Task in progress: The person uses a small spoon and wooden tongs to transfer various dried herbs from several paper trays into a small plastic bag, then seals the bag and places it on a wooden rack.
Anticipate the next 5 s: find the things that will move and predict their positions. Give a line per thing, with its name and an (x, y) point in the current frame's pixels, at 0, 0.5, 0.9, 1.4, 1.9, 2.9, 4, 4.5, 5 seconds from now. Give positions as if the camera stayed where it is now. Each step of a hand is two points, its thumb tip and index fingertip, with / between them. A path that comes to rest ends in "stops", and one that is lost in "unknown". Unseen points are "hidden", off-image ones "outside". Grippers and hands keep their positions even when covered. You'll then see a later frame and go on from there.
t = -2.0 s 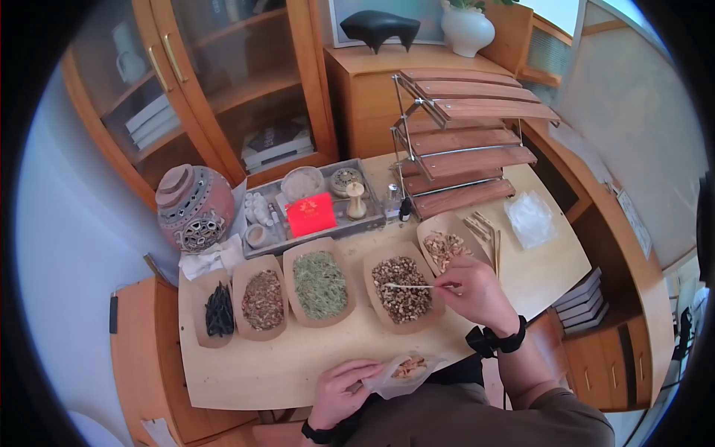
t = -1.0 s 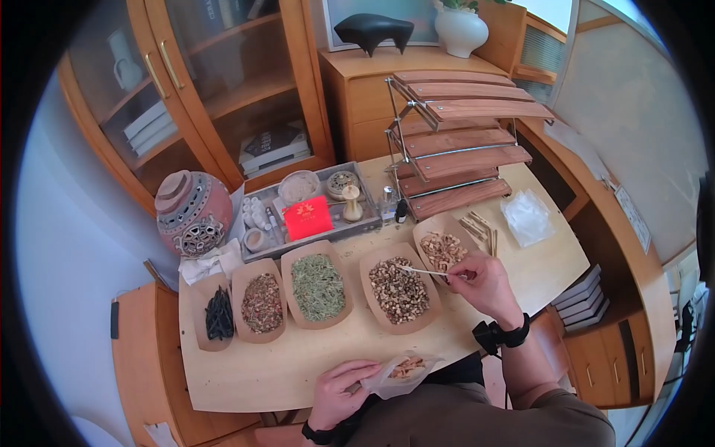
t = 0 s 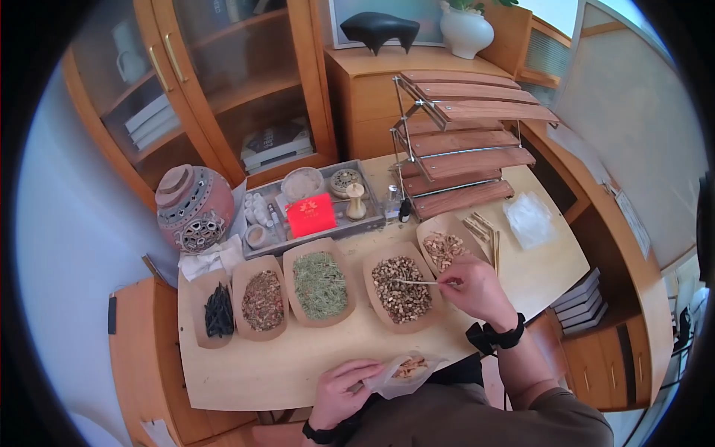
small white spoon: (426, 283) (413, 293) (423, 274) (433, 272) (428, 275) (439, 285) (437, 298) (434, 306) (448, 307)
small translucent bag of herbs: (403, 374) (404, 374) (404, 375) (404, 375) (404, 375) (405, 373) (397, 366) (394, 364) (390, 366)
left hand: (372, 380)/(381, 366) (373, 380)/(379, 366) (371, 380)/(379, 366) (370, 381)/(379, 366) (373, 380)/(379, 366) (371, 380)/(381, 364) (365, 373)/(372, 358) stops
right hand: (446, 284)/(445, 280) (436, 295)/(434, 291) (444, 281)/(443, 277) (452, 280)/(452, 275) (448, 282)/(448, 277) (456, 298)/(456, 294) (457, 308)/(456, 303) (452, 312)/(449, 305) (467, 313)/(465, 307)

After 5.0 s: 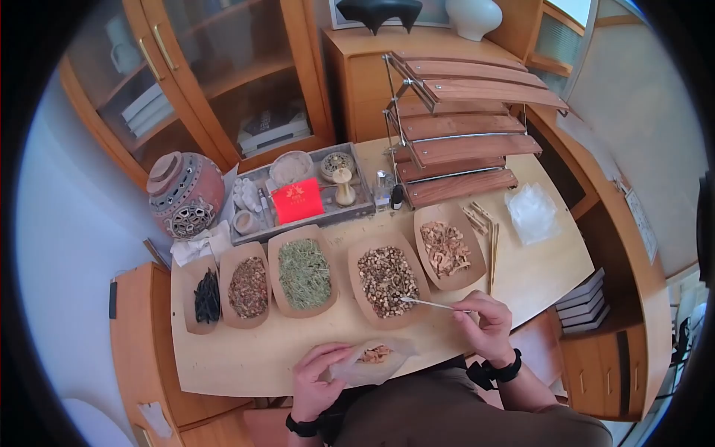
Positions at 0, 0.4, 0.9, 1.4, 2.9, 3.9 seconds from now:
small white spoon: (435, 305) (438, 301) (418, 289) (417, 308) (430, 290) (411, 274)
right hand: (455, 314)/(453, 307) (463, 316)/(458, 308) (440, 302)/(434, 295) (440, 318)/(433, 312) (452, 300)/(448, 293) (430, 282)/(426, 277)

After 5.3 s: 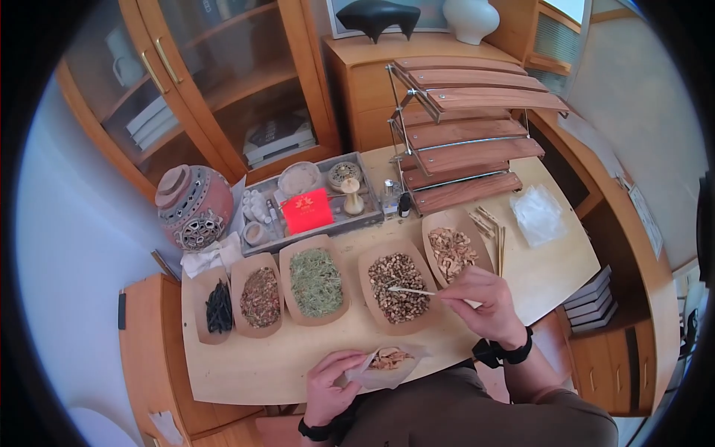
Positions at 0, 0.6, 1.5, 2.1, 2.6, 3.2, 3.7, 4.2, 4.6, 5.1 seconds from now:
small white spoon: (423, 293) (437, 286) (427, 280) (416, 279) (426, 287) (434, 291) (425, 297) (426, 299) (411, 304) (411, 305)
right hand: (447, 302)/(443, 295) (460, 296)/(455, 290) (449, 293)/(447, 286) (439, 285)/(433, 279) (447, 293)/(443, 286) (453, 308)/(451, 297) (445, 316)/(444, 304) (443, 312)/(442, 303) (428, 329)/(428, 311) (498, 278)/(503, 254)

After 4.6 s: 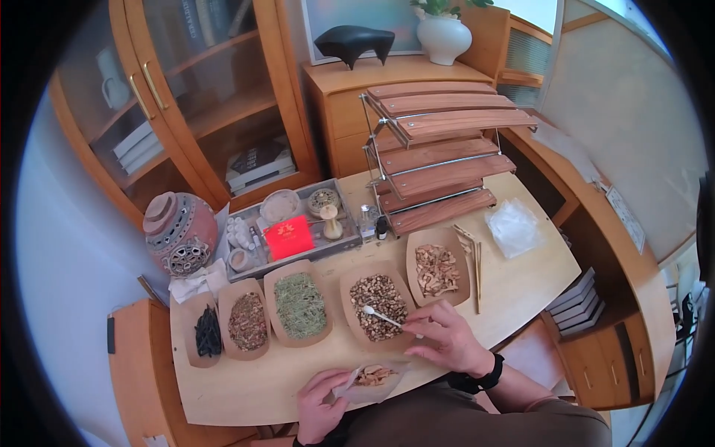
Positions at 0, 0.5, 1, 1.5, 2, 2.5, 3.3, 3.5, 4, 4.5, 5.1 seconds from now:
wooden tongs: (478, 276) (478, 270) (493, 261) (472, 289) (456, 279) (443, 275) (446, 292) (423, 343) (410, 353) (472, 269) (470, 263)
right hand: (410, 343)/(408, 327) (476, 291)/(480, 268) (490, 283)/(494, 269) (486, 299)/(488, 290) (469, 285)/(470, 279) (467, 272)/(468, 272) (463, 300)/(460, 286) (446, 341)/(435, 328) (433, 353)/(422, 339) (486, 280)/(486, 272) (481, 269)/(483, 266)

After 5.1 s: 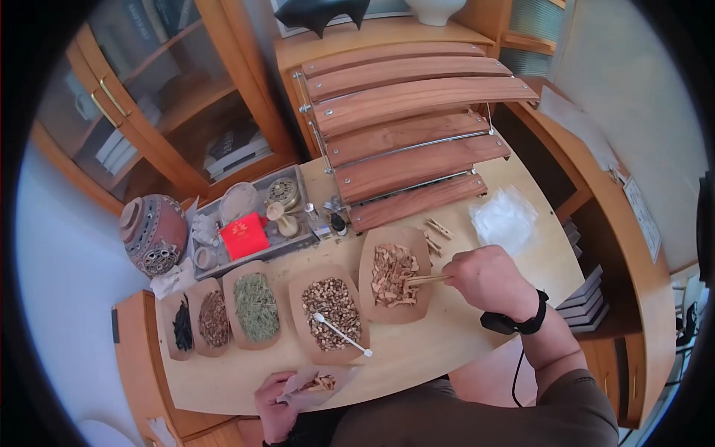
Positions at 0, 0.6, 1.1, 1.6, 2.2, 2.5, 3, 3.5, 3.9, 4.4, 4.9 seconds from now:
wooden tongs: (433, 278) (442, 284) (426, 290) (435, 288) (441, 285) (426, 278) (445, 284) (412, 334) (390, 342) (420, 283) (413, 292)
small translucent bag of herbs: (317, 387) (356, 378) (358, 386) (364, 384) (348, 383) (347, 377) (337, 362) (338, 370) stops
left hand: (309, 392)/(301, 381) (347, 394)/(341, 383) (331, 394)/(334, 382) (335, 391)/(341, 376) (318, 389)/(322, 377) (318, 390)/(321, 377) (309, 377)/(311, 368) stops
right hand: (452, 282)/(455, 278) (459, 287)/(466, 283) (442, 299)/(448, 298) (452, 299)/(457, 293) (455, 296)/(456, 290) (442, 287)/(442, 280) (457, 294)/(456, 286) (425, 338)/(423, 326) (407, 352)/(401, 335) (433, 293)/(436, 285) (427, 298)/(427, 286)

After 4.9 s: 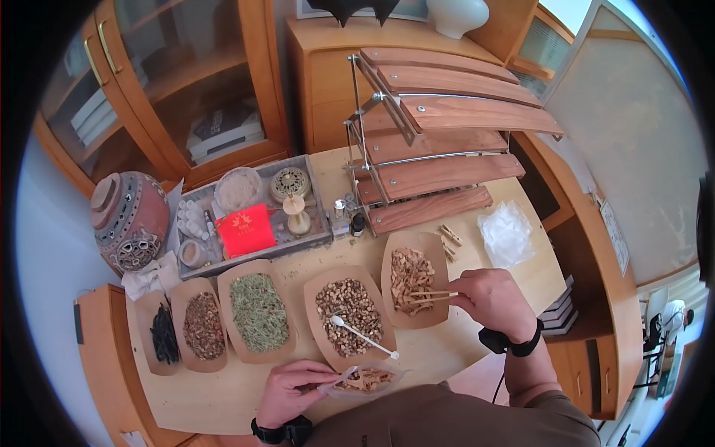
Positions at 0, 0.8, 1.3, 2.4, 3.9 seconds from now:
wooden tongs: (438, 296) (437, 338) (456, 288) (438, 260) (427, 342)
right hand: (452, 301)/(451, 290) (457, 337)/(451, 323) (466, 302)/(463, 287) (450, 272)/(450, 259) (451, 346)/(444, 329)

